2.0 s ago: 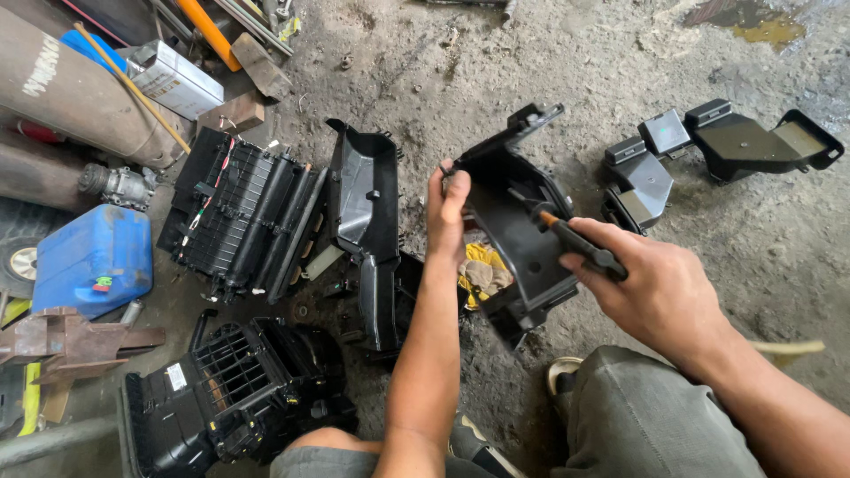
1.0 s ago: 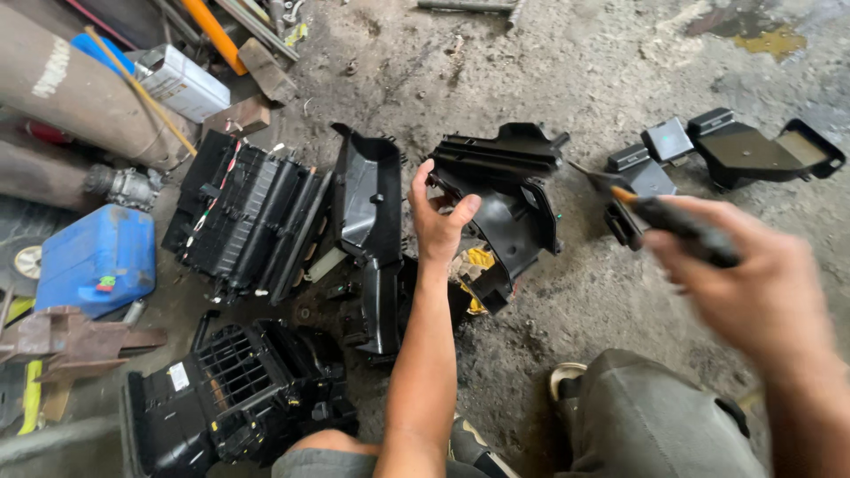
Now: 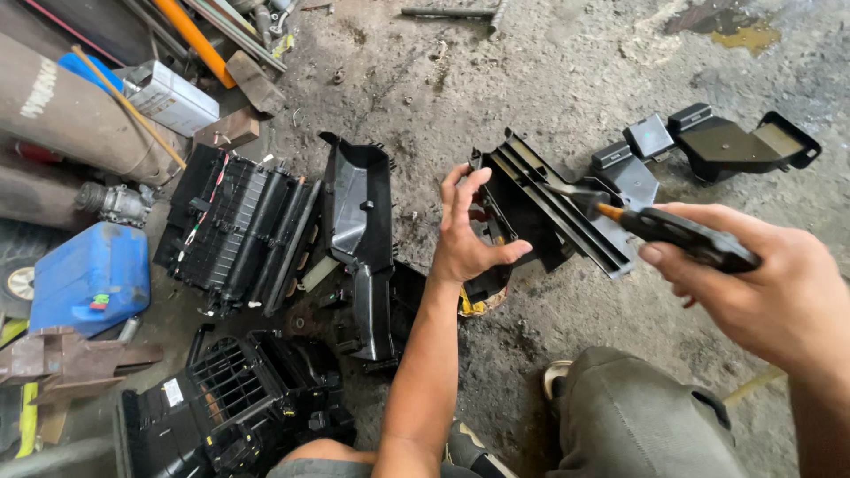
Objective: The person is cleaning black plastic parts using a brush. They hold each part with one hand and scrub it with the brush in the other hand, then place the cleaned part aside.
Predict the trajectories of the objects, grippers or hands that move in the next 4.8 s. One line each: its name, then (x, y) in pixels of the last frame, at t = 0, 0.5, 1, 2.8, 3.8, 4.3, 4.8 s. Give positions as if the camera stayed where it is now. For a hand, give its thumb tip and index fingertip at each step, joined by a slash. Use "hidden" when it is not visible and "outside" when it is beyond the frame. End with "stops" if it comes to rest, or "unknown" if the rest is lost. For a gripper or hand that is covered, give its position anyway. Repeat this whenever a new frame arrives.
black air blow gun with orange tip and yellow hose: (680, 234) (612, 260) (598, 288) (694, 252) (546, 212) (518, 139) (497, 170)
curved black plastic housing with ribbed edge: (538, 212) (523, 198) (477, 197) hidden (714, 285) stops
long black plastic housing shell: (360, 236) (360, 236) (360, 236) (362, 258) (468, 180) (487, 171) (477, 152)
left hand: (526, 248)/(487, 172) (515, 227)/(458, 166) (436, 185)/(396, 182) (374, 252)/(351, 255) (546, 226)/(531, 227) (504, 227)/(475, 211) (489, 201)/(487, 196)
right hand: (646, 256)/(657, 219) (587, 276)/(600, 238) (581, 306)/(586, 273) (686, 298)/(666, 244) (544, 236)/(546, 220) (516, 162)/(522, 156) (497, 191)/(510, 193)

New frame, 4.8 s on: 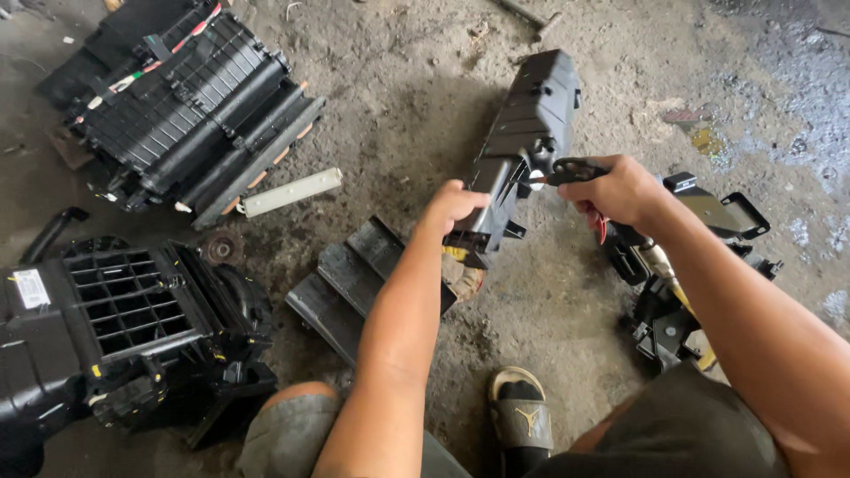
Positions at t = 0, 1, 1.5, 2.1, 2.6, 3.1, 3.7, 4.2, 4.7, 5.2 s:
black air blow gun with orange tip and yellow hose: (574, 171) (591, 175) (576, 192) (571, 189) (580, 180) (597, 171) (621, 145) (597, 166) (590, 152) (634, 122)
long black plastic housing shell: (521, 149) (552, 124) (535, 85) (494, 51) (472, 36) (469, 35) (496, 47) (497, 39) (504, 37) (502, 32)
left hand: (487, 200)/(478, 195) (467, 173)/(471, 178) (466, 143)/(475, 141) (439, 116)/(448, 106) (425, 111)/(440, 100) (420, 115)/(440, 106) (434, 116)/(449, 109) (433, 113)/(446, 102) stops
right hand: (565, 190)/(572, 197) (576, 199)/(578, 199) (563, 219)/(566, 214) (553, 214)/(556, 196) (565, 207)/(568, 201) (581, 197)/(586, 195) (601, 172)/(603, 150) (577, 194)/(577, 180) (577, 180)/(579, 144) (608, 150)/(623, 106)

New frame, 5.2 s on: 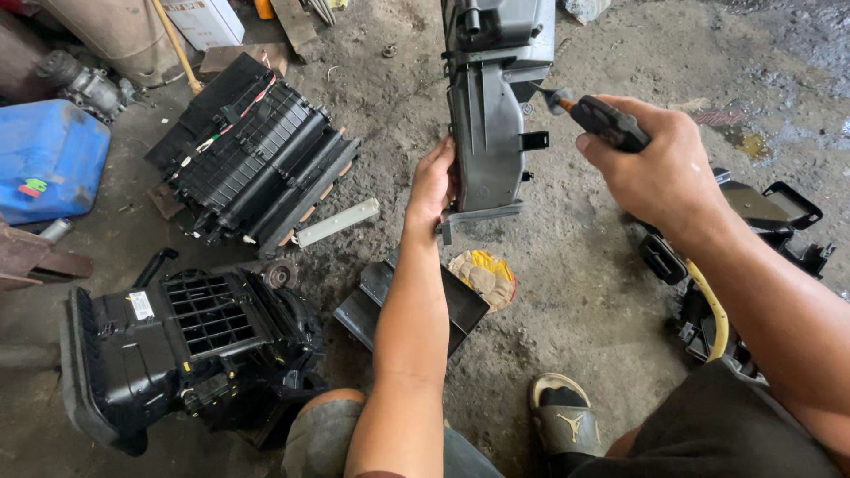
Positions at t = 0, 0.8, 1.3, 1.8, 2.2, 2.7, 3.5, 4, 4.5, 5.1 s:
black air blow gun with orange tip and yellow hose: (604, 122) (644, 96) (611, 114) (594, 131) (586, 141) (622, 122) (726, 80) (800, 58) (716, 90) (689, 106)
long black plastic housing shell: (494, 69) (499, 75) (506, 80) (503, 74) (497, 86) (524, 114) (530, 109) (537, 110) (522, 98) (509, 98)
left hand: (449, 142)/(463, 131) (451, 144)/(464, 134) (457, 146)/(464, 132) (461, 139)/(464, 132) (459, 129)/(459, 148) (454, 136)/(447, 163) (452, 134)/(438, 164) (449, 135)/(437, 162) (438, 132)/(432, 163) (433, 131)/(427, 163)
right hand: (583, 149)/(595, 110) (615, 117)/(632, 80) (585, 138)/(597, 100) (575, 160)/(581, 120) (565, 166)/(570, 126) (601, 145)/(613, 110) (689, 98)/(709, 57) (758, 71)/(780, 37) (677, 115)/(680, 92) (663, 136)/(665, 113)

